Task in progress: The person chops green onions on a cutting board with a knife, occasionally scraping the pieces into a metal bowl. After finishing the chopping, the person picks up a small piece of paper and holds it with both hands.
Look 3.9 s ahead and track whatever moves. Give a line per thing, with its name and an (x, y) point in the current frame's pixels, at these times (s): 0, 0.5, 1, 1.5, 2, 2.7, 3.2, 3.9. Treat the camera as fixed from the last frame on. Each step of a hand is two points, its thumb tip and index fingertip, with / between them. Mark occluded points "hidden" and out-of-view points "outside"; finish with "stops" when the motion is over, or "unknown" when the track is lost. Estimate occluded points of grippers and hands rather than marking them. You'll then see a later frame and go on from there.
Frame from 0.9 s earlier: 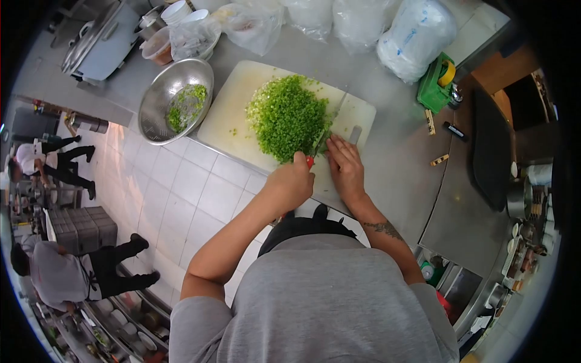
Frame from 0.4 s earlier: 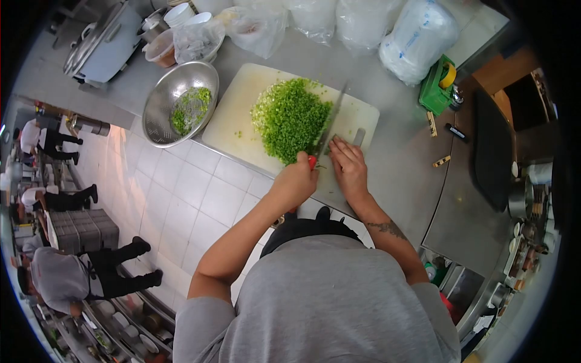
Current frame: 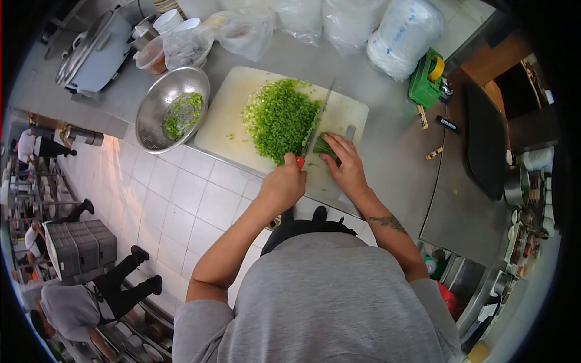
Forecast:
red-handled kitchen knife: (312, 132) (317, 142) (319, 141) (314, 131) (314, 131) (324, 125) stops
left hand: (303, 172)/(289, 167) (307, 182)/(293, 175) (308, 180)/(294, 173) (305, 168)/(292, 161) (305, 175)/(291, 167) (314, 163)/(301, 156) (316, 162)/(303, 155) (318, 154)/(304, 150)

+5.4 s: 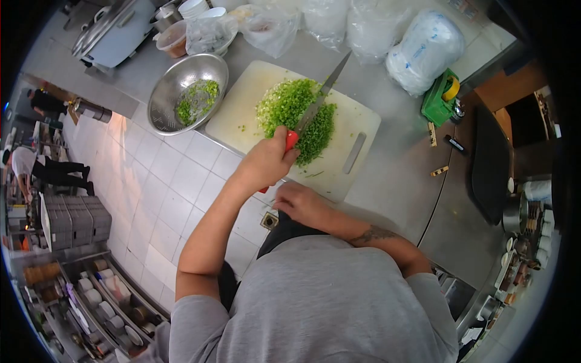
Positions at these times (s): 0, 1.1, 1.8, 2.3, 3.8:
red-handled kitchen knife: (308, 116) (278, 135) (191, 74) (196, 71) (170, 82)
left hand: (296, 151)/(283, 143) (243, 167)/(240, 153) (173, 114)/(163, 108) (180, 98)/(170, 93) (212, 89)/(222, 82)
right hand: (283, 206)/(279, 201) (288, 106)/(278, 86) (313, 84)/(315, 80) unknown

